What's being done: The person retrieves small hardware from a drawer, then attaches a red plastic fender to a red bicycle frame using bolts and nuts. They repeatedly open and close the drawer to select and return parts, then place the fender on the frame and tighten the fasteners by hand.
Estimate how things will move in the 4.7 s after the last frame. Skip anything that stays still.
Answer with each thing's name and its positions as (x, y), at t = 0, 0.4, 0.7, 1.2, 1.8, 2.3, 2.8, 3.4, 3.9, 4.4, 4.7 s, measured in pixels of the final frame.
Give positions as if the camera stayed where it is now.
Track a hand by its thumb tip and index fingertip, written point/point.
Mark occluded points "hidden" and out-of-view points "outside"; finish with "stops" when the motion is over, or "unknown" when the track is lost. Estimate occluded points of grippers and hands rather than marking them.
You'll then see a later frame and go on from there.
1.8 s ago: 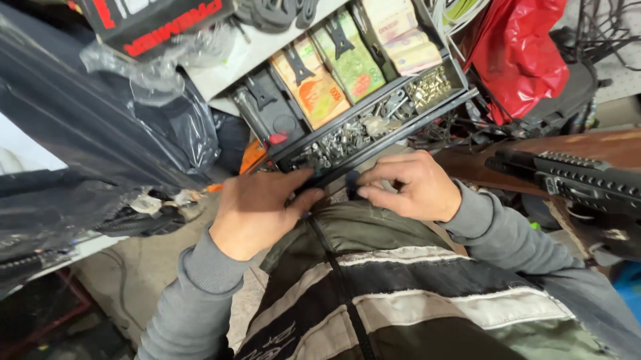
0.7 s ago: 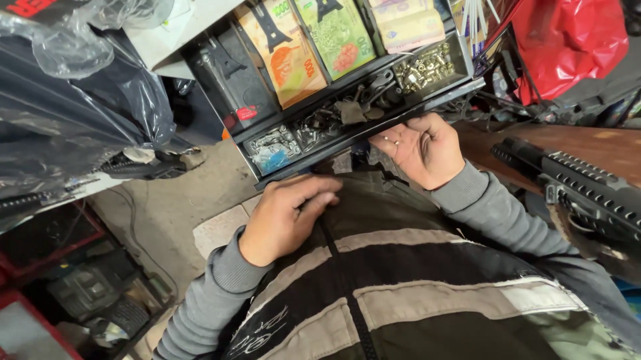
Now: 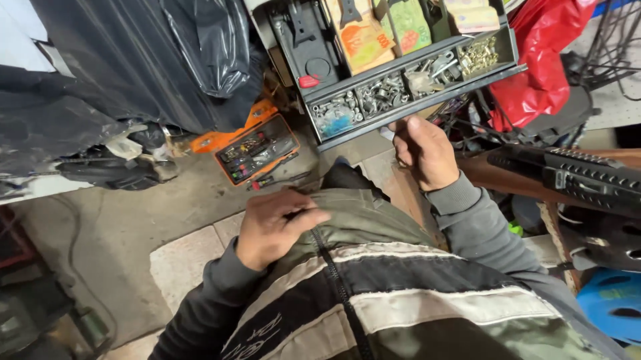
cash drawer with banknotes and hardware: (396, 62) (402, 55) (397, 52) outside outside hidden hidden hidden hidden hidden hidden
small silver bolt: hidden (295, 184) (323, 141) (321, 135) (270, 190) (242, 208) (230, 266) (228, 301) (277, 288) (280, 275) (259, 281)
left hand: (325, 220)/(314, 212) (303, 191)/(300, 178) (335, 150)/(326, 136) (334, 139)/(326, 129) (284, 190)/(275, 181) (249, 211)/(243, 203) (231, 268)/(230, 260) (227, 303)/(229, 294) (280, 293)/(277, 284) (280, 282)/(278, 275) (250, 292)/(249, 284)
right hand: (412, 122)/(391, 131) (402, 120)/(385, 132) (404, 129)/(389, 138) (385, 53)/(366, 79) outside (332, 128)/(329, 135) (341, 228)/(349, 232) (354, 264)/(347, 262) (309, 265)/(299, 262) (297, 268)/(290, 265) (274, 274)/(268, 272)

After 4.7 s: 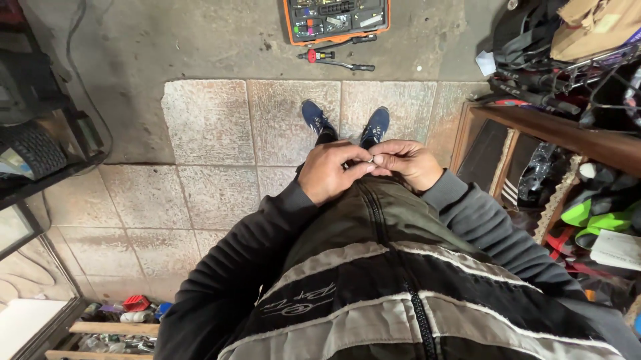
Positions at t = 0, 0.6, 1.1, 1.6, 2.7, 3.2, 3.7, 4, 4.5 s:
small silver bolt: (370, 160) (321, 156) (311, 159) (311, 171) (413, 192) (417, 202) (359, 205) (302, 205) hidden
small metal nut: (374, 159) (329, 154) (318, 157) (320, 167) (409, 186) (416, 197) (361, 200) (307, 200) hidden
left hand: (371, 168)/(369, 158) (315, 165)/(316, 154) (303, 168)/(303, 160) (303, 180)/(304, 168) (418, 205)/(420, 182) (422, 212)/(419, 207) (360, 215)/(356, 211) (298, 212)/(297, 206) (253, 172)/(249, 164)
right hand: (381, 158)/(371, 153) (334, 157)/(326, 155) (324, 161)/(318, 157) (325, 171)/(320, 168) (413, 183)/(393, 186) (422, 198)/(411, 197) (368, 203)/(360, 200) (312, 202)/(306, 200) (264, 162)/(259, 163)

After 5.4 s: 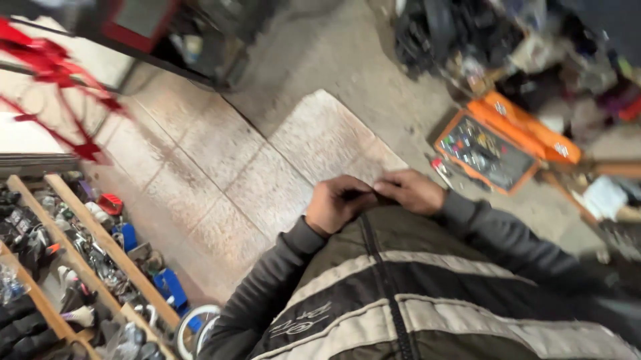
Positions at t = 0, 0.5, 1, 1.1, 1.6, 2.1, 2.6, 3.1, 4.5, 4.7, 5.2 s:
left hand: (370, 196)/(368, 190) (307, 186)/(305, 180) (259, 48)/(255, 48) (242, 14)/(241, 13) outside outside outside outside outside stops
right hand: (379, 190)/(379, 192) (330, 167)/(330, 175) (289, 39)/(282, 42) (277, 1)/(273, 7) outside outside outside outside outside outside outside

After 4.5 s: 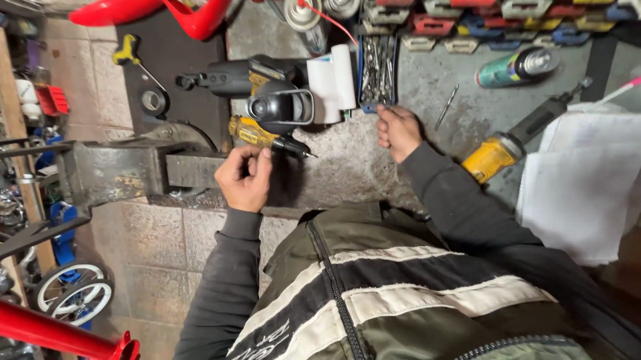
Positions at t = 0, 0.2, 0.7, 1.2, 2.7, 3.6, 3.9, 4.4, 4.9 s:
blue bin of drill bits: (378, 72) (377, 70) (364, 26) stops
beige bin of bearings: (419, 43) (419, 43) (419, 43) (417, 37) (379, 63) hidden hidden hidden hidden
grey bin of metal rings: (387, 15) (387, 15) (387, 15) (387, 15) (387, 15) (386, 9) (386, 21) (386, 51) (388, 18)
right hand: (379, 107)/(380, 112) (381, 109)/(381, 116) (388, 93)/(401, 78) (388, 42)/(388, 62) (380, 99)/(383, 111) (384, 23)/(370, 23) (389, 37)/(387, 62) (383, 102)/(368, 105) (387, 39)/(376, 58)

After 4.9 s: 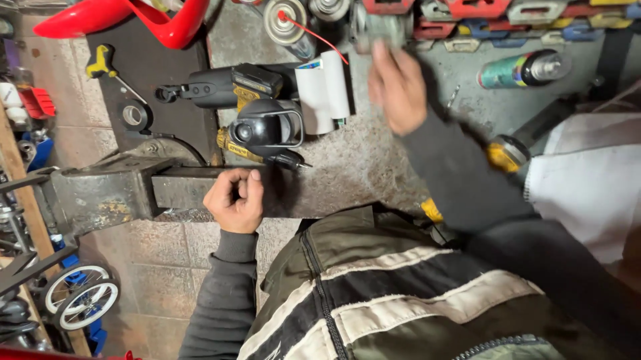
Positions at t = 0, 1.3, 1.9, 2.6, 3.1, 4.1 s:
grey bin of mixed parts: hidden (377, 62) (370, 44) hidden hidden hidden
red bin of assorted fasteners: (387, 6) (387, 6) (387, 6) (392, 52) (391, 58) (393, 47)
right hand: (381, 49)/(368, 69) (378, 108)/(380, 119) (382, 45)/(373, 56) (401, 111)/(388, 117) (397, 122)/(388, 127) (400, 95)/(379, 100)

